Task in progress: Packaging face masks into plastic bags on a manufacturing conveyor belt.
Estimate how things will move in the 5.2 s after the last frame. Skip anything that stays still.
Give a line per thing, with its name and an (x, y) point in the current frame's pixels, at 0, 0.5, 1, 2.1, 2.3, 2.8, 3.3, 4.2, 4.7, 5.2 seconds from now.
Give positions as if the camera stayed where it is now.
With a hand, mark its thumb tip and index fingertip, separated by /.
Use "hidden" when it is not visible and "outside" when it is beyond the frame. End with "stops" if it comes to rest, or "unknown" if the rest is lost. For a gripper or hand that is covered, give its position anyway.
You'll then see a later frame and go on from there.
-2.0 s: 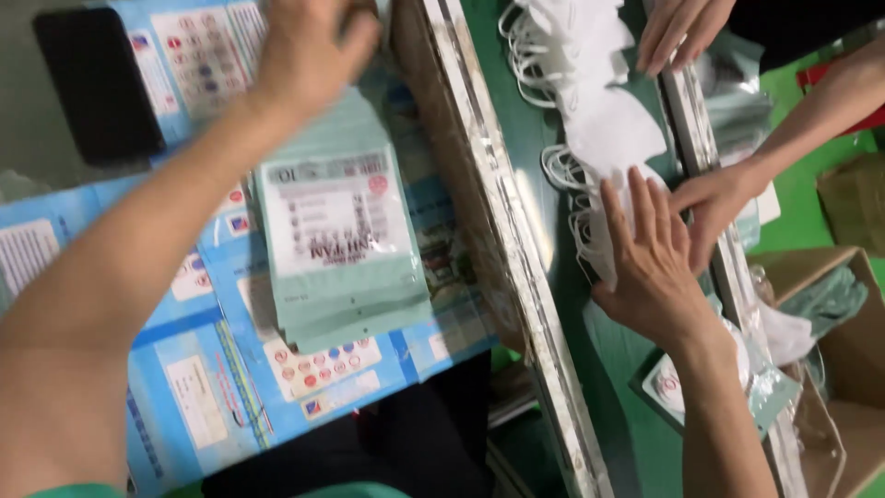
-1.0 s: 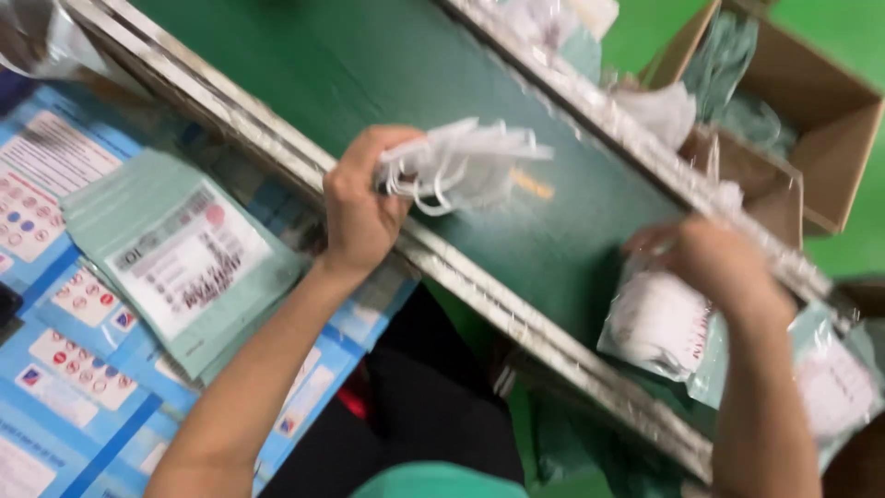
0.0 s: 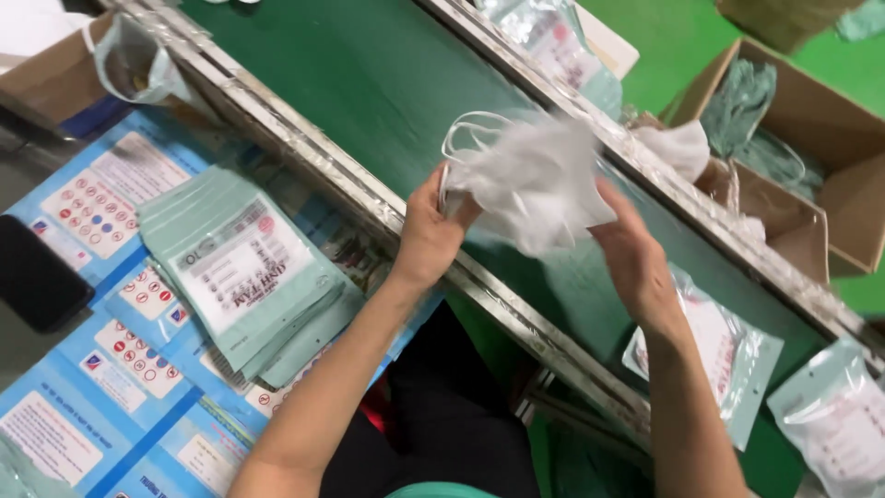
stack of white face masks: (523, 180) (553, 254) (551, 221) (567, 203) (585, 199) (362, 276) (311, 267) (297, 224) (344, 284) (397, 352)
green printed plastic mask bag: (246, 274) (246, 274) (246, 274) (246, 274) (246, 274) (258, 239) (263, 217) (265, 213) (353, 320) (385, 337)
left hand: (488, 198)/(488, 163) (528, 270)/(545, 167) (550, 264)/(522, 146) (505, 258)/(481, 173) (327, 276)/(328, 273) (260, 276)/(262, 275) (281, 295)/(269, 295) (385, 350)/(387, 327) (285, 373)/(274, 353) (303, 364)/(299, 363)
right hand: (598, 242)/(587, 191) (529, 263)/(627, 160) (524, 261)/(647, 163) (569, 224)/(562, 201) (580, 218)/(574, 205) (378, 260)/(379, 246) (314, 278)/(320, 256) (359, 264)/(350, 272) (358, 336)/(363, 310) (429, 284)/(429, 290)

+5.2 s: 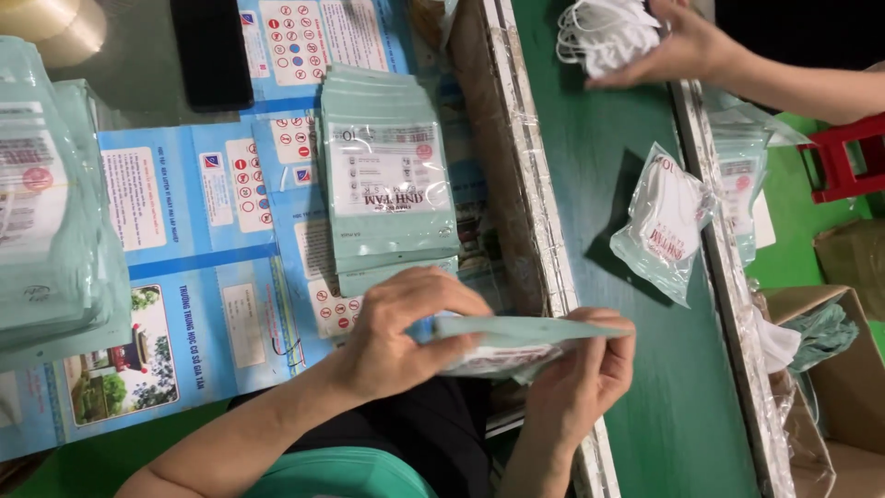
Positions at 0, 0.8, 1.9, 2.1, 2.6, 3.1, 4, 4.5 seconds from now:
stack of white face masks: (505, 360) hidden (683, 376) stops
green printed plastic mask bag: (519, 343) (710, 398) (685, 368) stops
small stack of empty green bags: (389, 177) (360, 158) (364, 145) (364, 147) (371, 158) stops
stack of white face masks: hidden hidden outside outside outside (554, 3) (631, 220) (647, 248)
green printed plastic mask bag: (391, 187) (363, 167) (363, 148) (365, 152) (365, 163) stops
left hand: (479, 327)/(473, 324) (369, 213)/(329, 149) (338, 154)/(294, 116) (314, 149)/(278, 111) (279, 149)/(268, 120) (287, 148)/(277, 120) (568, 272)/(612, 175) (583, 283)/(625, 203)
right hand: (589, 327)/(583, 332) (666, 394)/(688, 383) (416, 150)/(432, 127) (410, 157)/(433, 117) (520, 132)/(509, 89) (556, 79)/outside (582, 259)/(679, 216) (593, 260)/(686, 216)

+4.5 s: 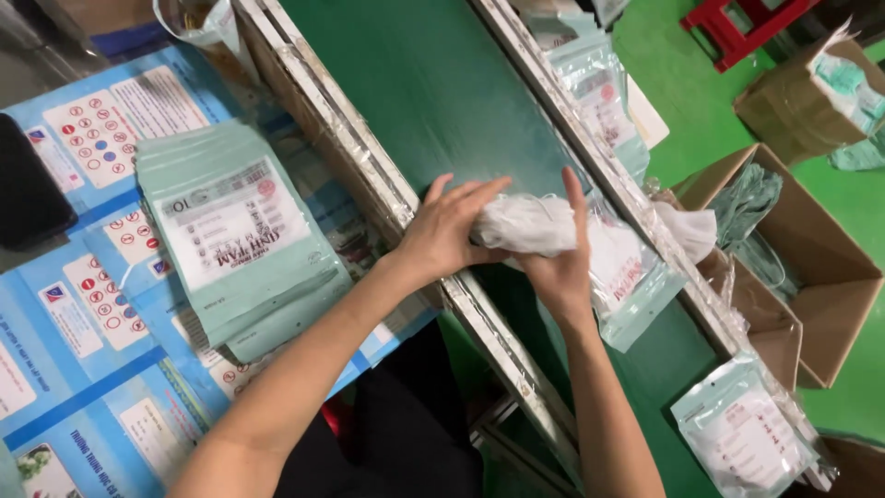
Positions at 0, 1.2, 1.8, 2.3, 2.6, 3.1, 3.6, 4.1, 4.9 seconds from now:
small stack of empty green bags: (238, 235) (238, 235) (238, 235) (238, 235) (238, 235) (238, 235) (238, 235) (238, 235) (211, 238)
stack of white face masks: (528, 224) (375, 260) (393, 256) (412, 252) (382, 242) (401, 284) (422, 329) (446, 357) (632, 332)
green printed plastic mask bag: (242, 238) (283, 231) (257, 157) (424, 218) (389, 211) (435, 318) (427, 307) (449, 340) (630, 308)
green printed plastic mask bag: hidden hidden hidden hidden (282, 232) (282, 232) (282, 232) (282, 232) (239, 230)
left hand: (504, 270)/(508, 179) (309, 277)/(305, 272) (305, 300)/(282, 259) (361, 320)/(331, 282) (380, 330)/(369, 292) (379, 336)/(373, 308) (344, 310)/(350, 299) (371, 331)/(372, 336) (207, 285)/(141, 252)
right hand: (498, 248)/(566, 171) (391, 257)/(401, 225) unknown

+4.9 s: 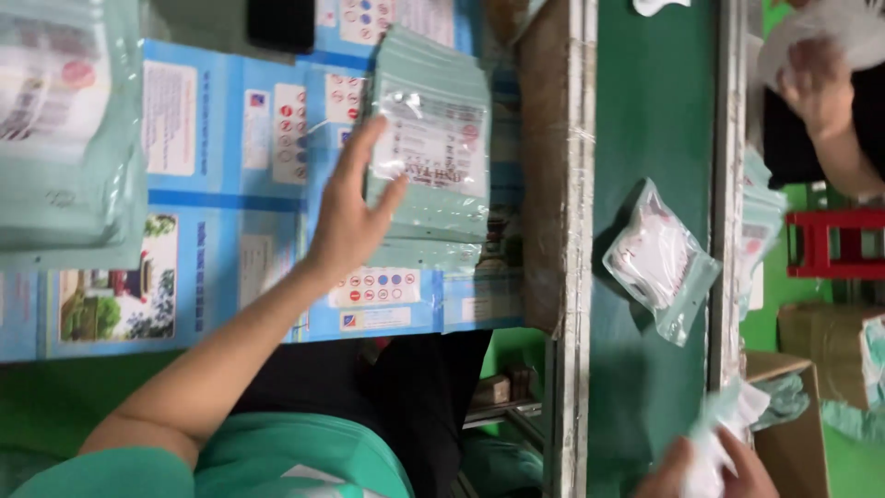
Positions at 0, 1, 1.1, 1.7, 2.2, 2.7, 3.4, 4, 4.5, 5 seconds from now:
small stack of empty green bags: (429, 149) (426, 142) (425, 136) (425, 192) stops
stack of white face masks: (702, 468) (672, 455) stops
green printed plastic mask bag: (709, 445) outside stops
stack of white face masks: hidden hidden hidden hidden hidden (648, 30) (648, 30) (636, 102) (677, 367) (690, 389)
green printed plastic mask bag: (430, 155) (431, 151) (429, 143) (418, 195) stops
left hand: (412, 185)/(390, 125) (401, 146)/(364, 107) (406, 151)/(366, 108) unknown
right hand: (659, 415)/(698, 407) (485, 174)/(490, 156) (468, 178)/(486, 154) (571, 270)/(579, 249) (538, 268)/(542, 249) (560, 293)/(566, 271) (594, 171)/(657, 90) (620, 146)/(626, 135) (627, 390)/(712, 370) (671, 408)/(761, 388)

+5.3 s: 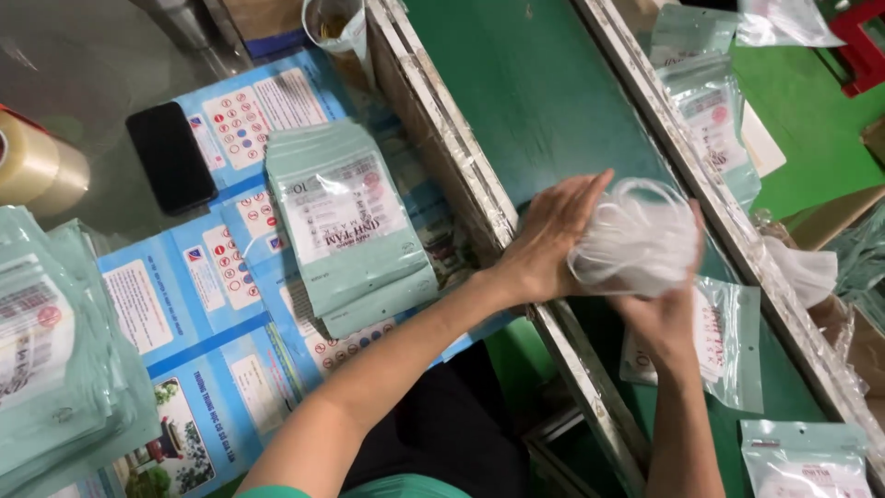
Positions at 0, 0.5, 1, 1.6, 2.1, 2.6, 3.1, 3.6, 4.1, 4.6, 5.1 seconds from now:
stack of white face masks: (636, 241) (627, 246) (643, 224) (553, 266) (393, 280) (379, 263) (407, 216) (422, 287) (439, 368) (593, 357) (749, 345)
green printed plastic mask bag: (348, 224) (348, 224) (348, 224) (353, 216) (359, 222) (365, 207) (402, 212) (456, 315) (439, 344) (565, 371) (746, 337)
stack of white face masks: hidden hidden hidden hidden hidden hidden hidden hidden (474, 77) (474, 77) (482, 20)
left hand: (602, 297)/(602, 176) (604, 305)/(611, 179) (575, 269)/(582, 181) (357, 274)/(368, 263) (347, 255)/(347, 242) (345, 282)/(314, 241) (433, 329)/(431, 301) (389, 353)/(379, 335) (364, 328)/(369, 320) (461, 364)/(464, 341) (442, 311)/(445, 277)
right hand: (596, 278)/(651, 210) (590, 269)/(697, 203) (656, 258)/(657, 242) (576, 264)/(565, 257) (404, 266)/(408, 270) (428, 272)/(439, 241) (446, 274)/(435, 254) (438, 332)/(447, 309) (499, 292)/(503, 303) (618, 357)/(627, 350) (541, 101)/(489, 53)

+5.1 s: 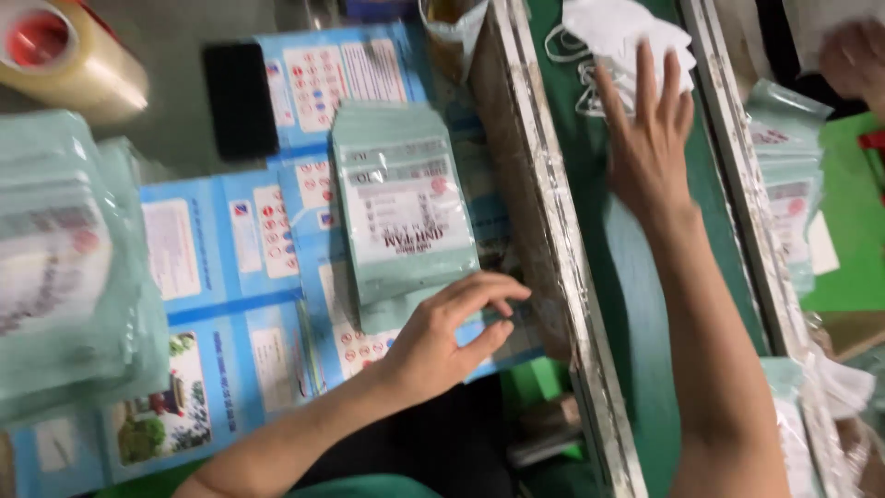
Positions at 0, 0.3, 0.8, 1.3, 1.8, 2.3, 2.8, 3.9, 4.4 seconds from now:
stack of white face masks: (625, 48) (605, 53) (763, 383) (803, 397) (747, 373) (584, 349) (441, 306) (461, 267) hidden
green printed plastic mask bag: (408, 224) (408, 224) (408, 224) (408, 224) (408, 224) (413, 207) (428, 238) (462, 237) (482, 345)
left hand: (508, 329)/(521, 297) (537, 241)/(545, 199) (657, 372)/(717, 298) (671, 396)/(726, 332) (634, 360)/(672, 312) (414, 264)/(425, 257) (441, 264)/(436, 260) (495, 437)/(493, 410) (441, 332)/(448, 323)
right hand: (636, 138)/(603, 79) (615, 94)/(604, 71) (660, 399)/(744, 355) (650, 395)/(811, 364) (750, 389)/(749, 375) (627, 334)/(633, 312) (467, 294)/(474, 285) (502, 313)/(486, 303) (542, 346)/(558, 327)

